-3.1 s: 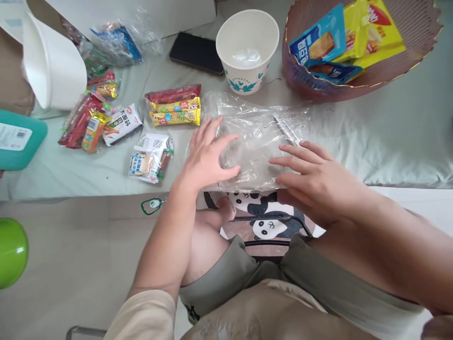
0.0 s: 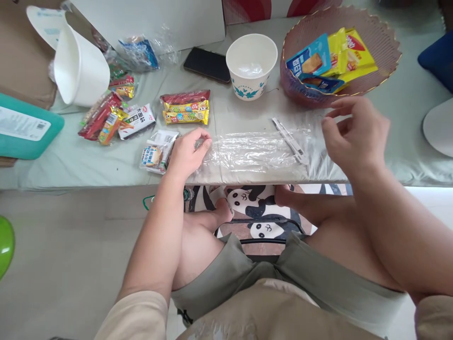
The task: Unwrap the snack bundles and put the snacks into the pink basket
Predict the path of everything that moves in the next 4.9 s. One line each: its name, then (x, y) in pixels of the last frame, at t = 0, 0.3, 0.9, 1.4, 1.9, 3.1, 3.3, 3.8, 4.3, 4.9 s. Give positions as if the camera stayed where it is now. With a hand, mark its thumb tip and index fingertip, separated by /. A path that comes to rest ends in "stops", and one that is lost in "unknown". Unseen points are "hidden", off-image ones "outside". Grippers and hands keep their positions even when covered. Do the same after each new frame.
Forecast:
clear plastic wrap: (251, 153) (245, 154) (246, 166) (270, 134) (244, 126) (258, 151) (254, 154) (251, 156) (245, 159) (248, 156)
left hand: (209, 142)/(210, 142) (205, 142)/(205, 135) (191, 136)/(197, 125) (259, 160)/(250, 160) (244, 160)/(243, 162) (245, 161)/(235, 170) (247, 165)/(239, 168) (241, 165)/(234, 170) (226, 162)/(221, 167) (239, 169)/(242, 163)
right hand: (320, 127)/(318, 112) (261, 179)/(251, 166) (243, 174)/(241, 175) (271, 144)/(276, 144) (265, 159)/(264, 156) (270, 160)/(273, 139) (267, 162)/(269, 139) (270, 156)/(274, 130) (258, 173)/(255, 152) (257, 172)/(252, 157)

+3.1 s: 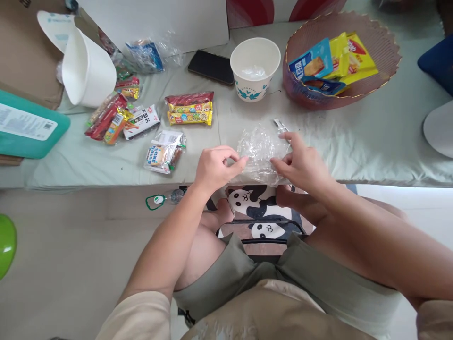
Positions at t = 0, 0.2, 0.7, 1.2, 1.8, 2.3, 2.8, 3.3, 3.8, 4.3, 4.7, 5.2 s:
clear plastic wrap: (260, 151) (257, 154) (254, 156) (248, 160) (251, 156) (244, 152) (242, 155) (240, 148) (255, 156) (254, 152) (249, 113) (232, 49)
left hand: (248, 161)/(239, 170) (250, 165)/(242, 168) (244, 165)/(237, 170) (229, 162)/(224, 167) (242, 169)/(245, 163) (236, 155)/(235, 140) (239, 150)/(238, 143) (217, 128)/(219, 135) (258, 153)/(254, 146) (246, 137)/(242, 147) (247, 119)/(228, 108) (217, 73)/(224, 67)
right hand: (273, 160)/(275, 140) (270, 162)/(271, 140) (273, 156)/(276, 131) (261, 173)/(258, 153) (260, 171)/(254, 157) (259, 158)/(249, 152) (252, 169)/(251, 164) (256, 155)/(254, 159) (251, 158)/(255, 161) (262, 138)/(258, 147) (257, 117)/(263, 101) (263, 105)/(263, 104)

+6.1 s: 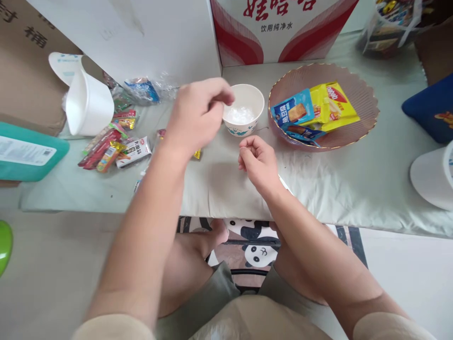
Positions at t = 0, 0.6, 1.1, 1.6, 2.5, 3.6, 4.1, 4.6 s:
red and yellow snack sticks: (195, 151) (185, 150) (177, 164) (197, 166) (212, 167) (240, 179) (237, 183) (227, 175)
clear plastic wrap: hidden (185, 150) (183, 162) (201, 166) (215, 168) (240, 178) (235, 180) (219, 176)
white utility knife: (285, 185) (285, 185) (285, 185) (273, 179) (232, 168) (268, 167) (277, 174) (277, 174)
left hand: (216, 113)/(228, 110) (192, 166)/(193, 150) (154, 160)/(178, 151) (195, 168)/(197, 153) (216, 169)/(210, 155) (235, 177)/(217, 158) (222, 174)/(225, 177) (170, 164)/(170, 170)
right hand: (240, 150)/(239, 149) (209, 170)/(209, 167) (218, 164)/(221, 158) (271, 172)/(278, 170) (235, 183)/(234, 171) (271, 173)/(266, 159) (257, 183)/(246, 177) (281, 175)/(274, 179)

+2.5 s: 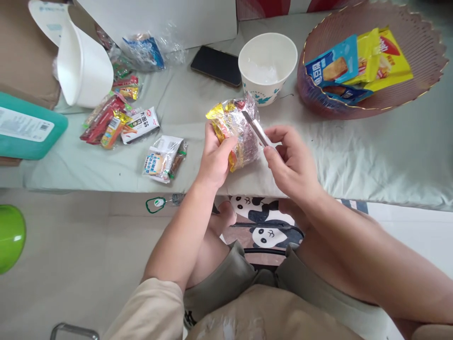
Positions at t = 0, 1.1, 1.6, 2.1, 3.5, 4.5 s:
red and yellow snack sticks: (235, 132) (262, 150) (259, 154) (247, 145) (251, 149) (251, 149)
clear plastic wrap: (239, 132) (263, 148) (259, 149) (240, 145) (247, 150) (251, 169)
white utility knife: (259, 131) (297, 134) (306, 142) stops
left hand: (241, 133)/(230, 119) (256, 148)/(235, 127) (242, 144)/(246, 147) (182, 134)/(183, 140) unknown
right hand: (262, 150)/(260, 137) (301, 141)/(293, 126) (281, 154)/(268, 148) (309, 145)/(299, 150) (330, 119)/(326, 106) (280, 194)/(271, 196)

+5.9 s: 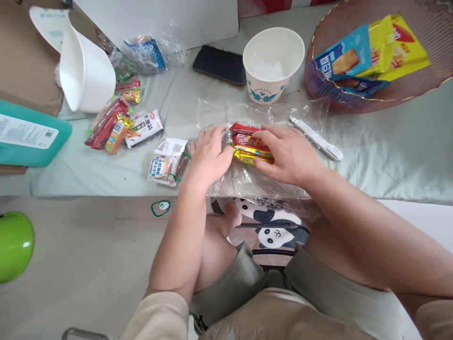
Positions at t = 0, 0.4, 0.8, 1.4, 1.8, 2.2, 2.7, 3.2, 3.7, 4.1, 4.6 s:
red and yellow snack sticks: (251, 144) (250, 149) (258, 144) (255, 136) (262, 127) (259, 135) (247, 141) (257, 126) (258, 123) (301, 98) (436, 38)
clear plastic wrap: (253, 174) (252, 179) (251, 172) (257, 169) (258, 165) (258, 171) (256, 169) (258, 165) (258, 161) (259, 158) (266, 156)
left hand: (223, 146)/(227, 128) (225, 159)/(229, 132) (226, 174)/(229, 132) stops
right hand: (257, 158)/(250, 138) (257, 176)/(251, 152) (263, 165)/(261, 145) (263, 150)/(259, 124) (264, 146)/(265, 117) (267, 142)/(265, 118) (251, 157)/(251, 140) (260, 143)/(262, 135) (265, 141)/(266, 120) (282, 114)/(290, 103) (400, 60)/(352, 55)

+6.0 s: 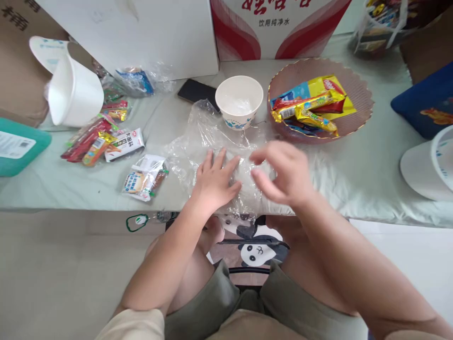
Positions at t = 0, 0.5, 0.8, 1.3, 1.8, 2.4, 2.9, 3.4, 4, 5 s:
clear plastic wrap: (223, 161) (220, 165) (220, 163) (238, 168) (231, 168) (234, 164) (229, 170) (224, 181) (224, 182) (229, 177)
left hand: (239, 181)/(237, 157) (216, 166)/(212, 142) (214, 188)/(213, 157) (197, 182)/(202, 188) (180, 155)/(187, 160) (184, 166)/(185, 178) (182, 161)/(183, 170) (183, 168)/(181, 162) (182, 164)/(182, 164) (201, 202)/(201, 202)
right hand: (249, 170)/(245, 167) (234, 209)/(231, 213) (262, 172)/(264, 174) (298, 143)/(295, 150) (285, 150)/(292, 158) (282, 160)/(292, 147) (269, 156)/(277, 161) (267, 161)/(272, 163) (273, 159)/(270, 152) (246, 190)/(248, 194)

